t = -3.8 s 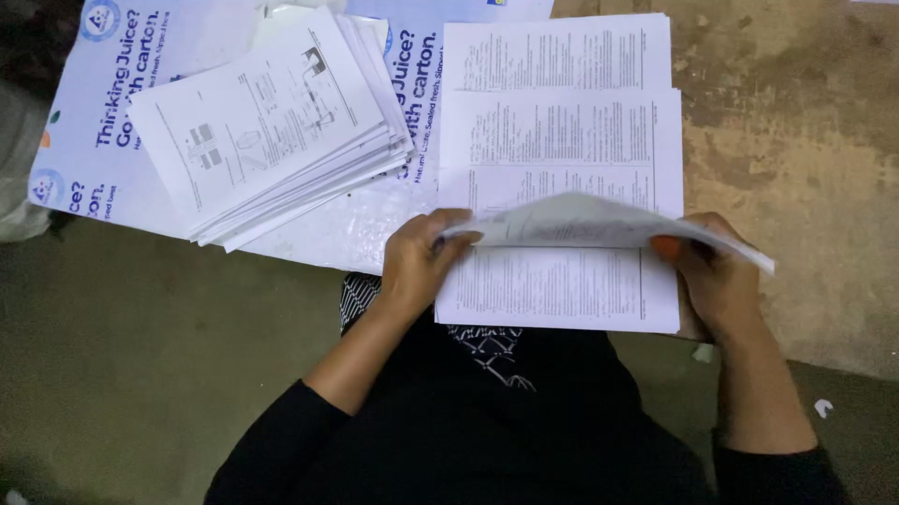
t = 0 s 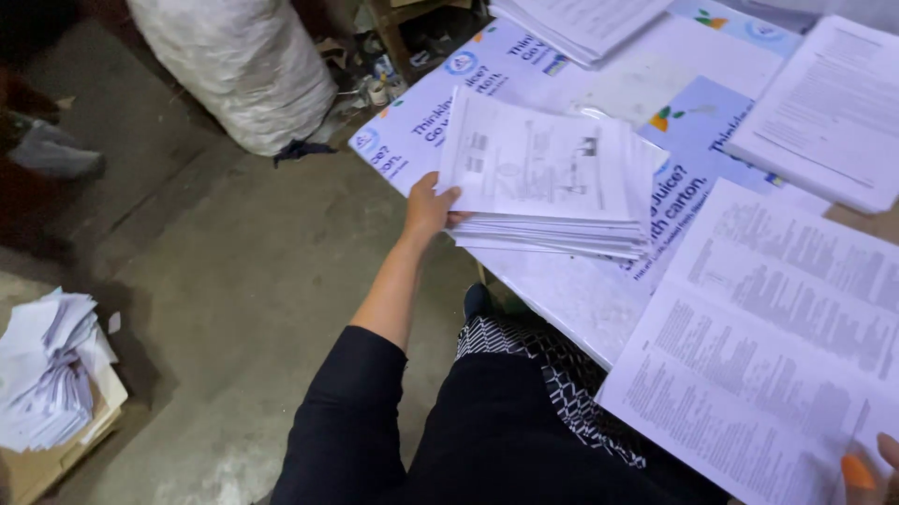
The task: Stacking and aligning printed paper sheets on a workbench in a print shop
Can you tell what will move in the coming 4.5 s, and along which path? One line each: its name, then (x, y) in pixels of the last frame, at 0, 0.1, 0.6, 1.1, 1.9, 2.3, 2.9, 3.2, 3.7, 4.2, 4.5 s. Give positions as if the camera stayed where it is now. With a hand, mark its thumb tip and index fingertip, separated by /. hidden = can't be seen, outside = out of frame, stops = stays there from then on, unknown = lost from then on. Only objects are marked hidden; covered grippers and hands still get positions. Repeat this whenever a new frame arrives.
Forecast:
printed paper sheet: (766, 344) (766, 344) (766, 344) (783, 343) (758, 408) (749, 404) (784, 345) (781, 347) (782, 346) (783, 348) (793, 349)
left hand: (457, 189)/(455, 181) (458, 192)/(452, 190) (624, 384)/(667, 352) (616, 415)/(690, 355) (654, 374)/(695, 367) (660, 346)/(680, 307) (693, 387)/(721, 373) (698, 392)/(721, 385) (648, 364)/(665, 356) (643, 344)/(644, 329) (677, 322)/(661, 320)

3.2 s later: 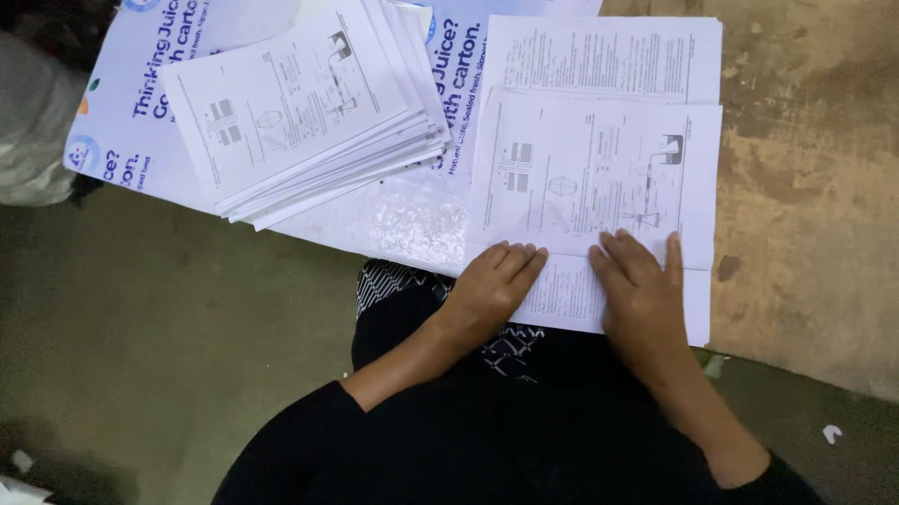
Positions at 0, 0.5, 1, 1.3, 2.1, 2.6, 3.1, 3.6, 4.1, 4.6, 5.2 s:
printed paper sheet: (596, 178) (597, 176) (598, 179) (598, 181) (277, 82) (280, 108) stops
printed paper sheet: (604, 56) (604, 56) (604, 56) (604, 56) (604, 56) (604, 56) (588, 182) (598, 218) (594, 236) (605, 166) (601, 160)
left hand: (534, 266)/(547, 251) (484, 262)/(496, 246) (467, 247)/(464, 231) (482, 213)/(474, 214) (209, 174)/(210, 163) (398, 268)/(405, 220) (467, 325)/(493, 233) (495, 243)/(519, 220) (477, 240)/(492, 211) (492, 209)/(460, 155) (546, 256)/(562, 235)
right hand: (607, 273)/(591, 251) (649, 285)/(634, 272) (689, 292)/(676, 272) (691, 294)/(677, 270) (678, 294)/(678, 268) (679, 331)/(663, 300) (718, 293)/(709, 288) (760, 295)/(759, 262) (703, 262)/(694, 241) (678, 232)/(733, 187) (618, 266)/(605, 240)

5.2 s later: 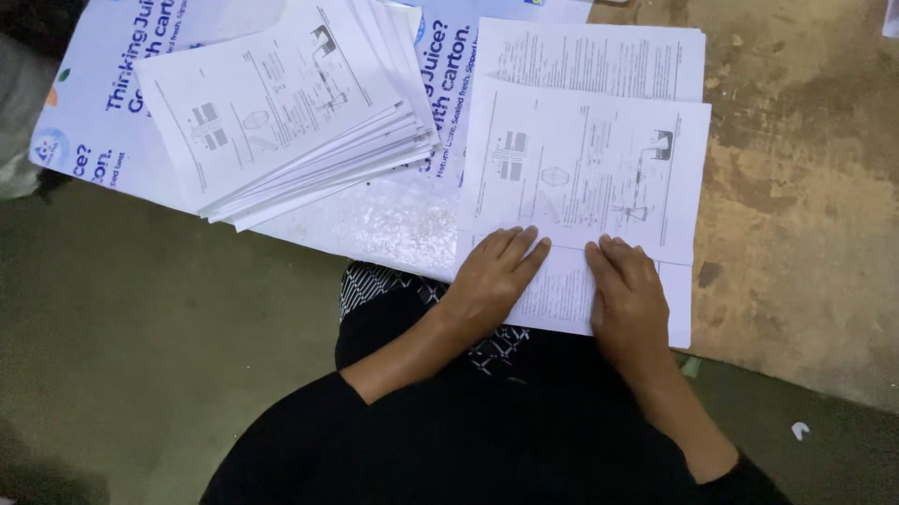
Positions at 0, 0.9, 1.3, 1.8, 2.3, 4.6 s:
printed paper sheet: (586, 168) (588, 170) (584, 171) (592, 173) (590, 173) outside
left hand: (532, 262)/(548, 242) (566, 268)/(583, 250) (582, 272)/(597, 250) (459, 252)/(477, 246) (477, 254)/(508, 225) (33, 23)/(3, 14)
right hand: (602, 273)/(589, 248) (649, 283)/(632, 265) (637, 286)/(624, 264) (635, 290)/(625, 266) (585, 280)/(565, 251) unknown

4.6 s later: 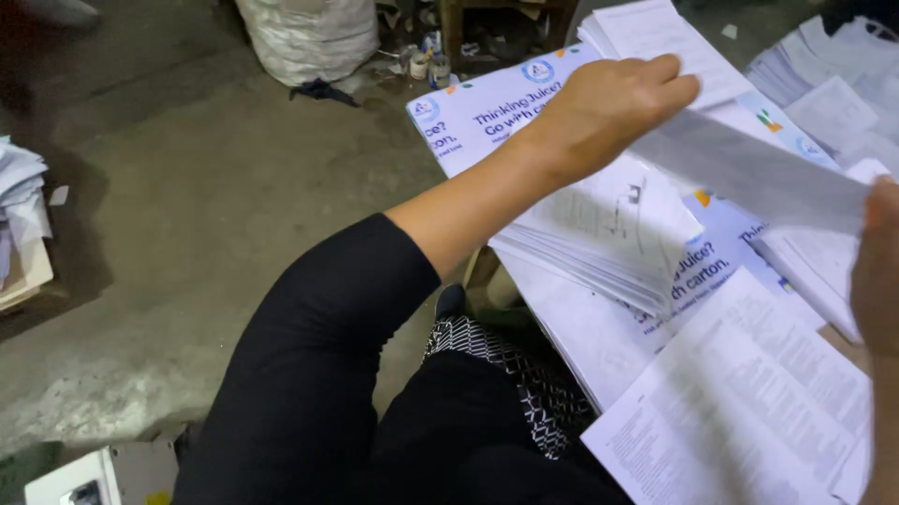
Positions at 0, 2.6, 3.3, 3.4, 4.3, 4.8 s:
printed paper sheet: (759, 168) (588, 196) stops
printed paper sheet: (744, 414) (736, 458) (770, 464) (781, 467) (793, 501) (840, 444)
left hand: (658, 115)/(664, 108) (646, 402)/(669, 401) (651, 422)/(681, 414) (655, 423)/(685, 415) (651, 415)/(671, 420) (673, 400)/(682, 345)

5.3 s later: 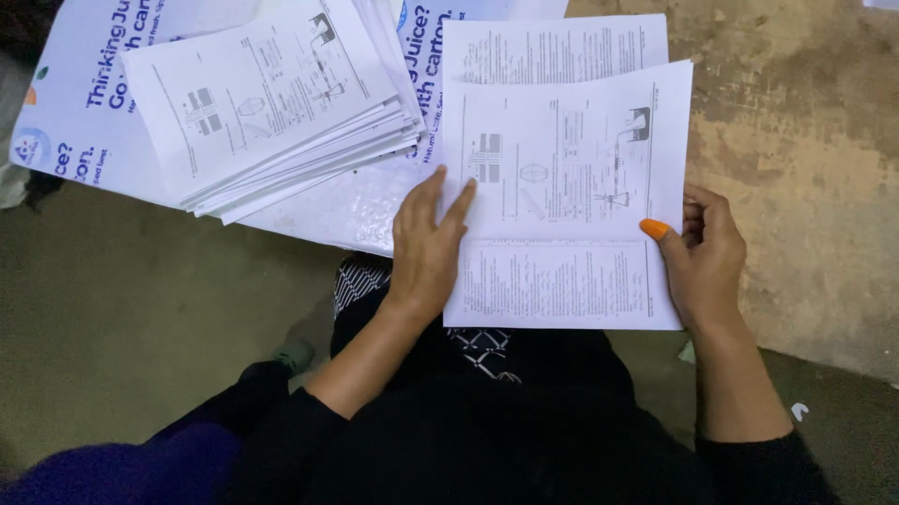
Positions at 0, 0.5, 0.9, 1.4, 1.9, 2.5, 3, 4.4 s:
printed paper sheet: (565, 161) (562, 166) (561, 162) (554, 163) (445, 85) (246, 96) stops
printed paper sheet: (555, 46) (555, 46) (555, 46) (555, 46) (555, 46) (555, 46) (554, 165) (573, 144)
left hand: (452, 226)/(472, 187) (516, 254)/(530, 235) (449, 246)/(457, 233) (455, 213)/(429, 189) (329, 146)/(323, 114) (216, 174)/(182, 134) (433, 293)/(462, 234) (459, 203)/(439, 153)
right hand: (648, 223)/(681, 190) (567, 254)/(555, 244) (669, 263)/(656, 246) (626, 247)/(642, 213) (629, 250)/(662, 212) (646, 286)/(642, 247) (668, 284)/(655, 271) (640, 226)/(707, 161)

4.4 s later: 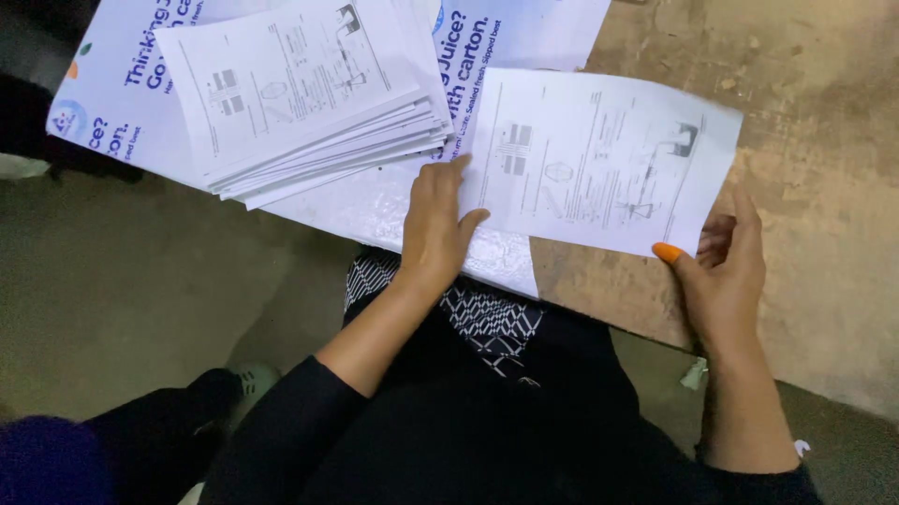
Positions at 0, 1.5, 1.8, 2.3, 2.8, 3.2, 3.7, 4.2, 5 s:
stack of folded printed sheets: (306, 101) (306, 101) (306, 101) (311, 95) outside (424, 201) (428, 224) (444, 227) (515, 129)
printed paper sheet: (597, 161) (278, 45) (273, 85) (294, 74) hidden hidden hidden hidden hidden
left hand: (481, 211)/(466, 160) (201, 123)/(198, 115) (288, 189)/(235, 118) (294, 164)/(292, 130) (251, 65)/(248, 42) (363, 220)/(351, 203) (366, 260)/(372, 243) (390, 280)/(380, 256) (378, 185)/(333, 104)
right hand: (659, 249)/(732, 189) (549, 227)/(539, 199) (438, 216)/(430, 187) (425, 248)/(409, 228) (435, 209)/(452, 151) (480, 227)/(489, 205) (496, 290)/(494, 284) (474, 251)/(475, 215) (529, 201)/(547, 173)

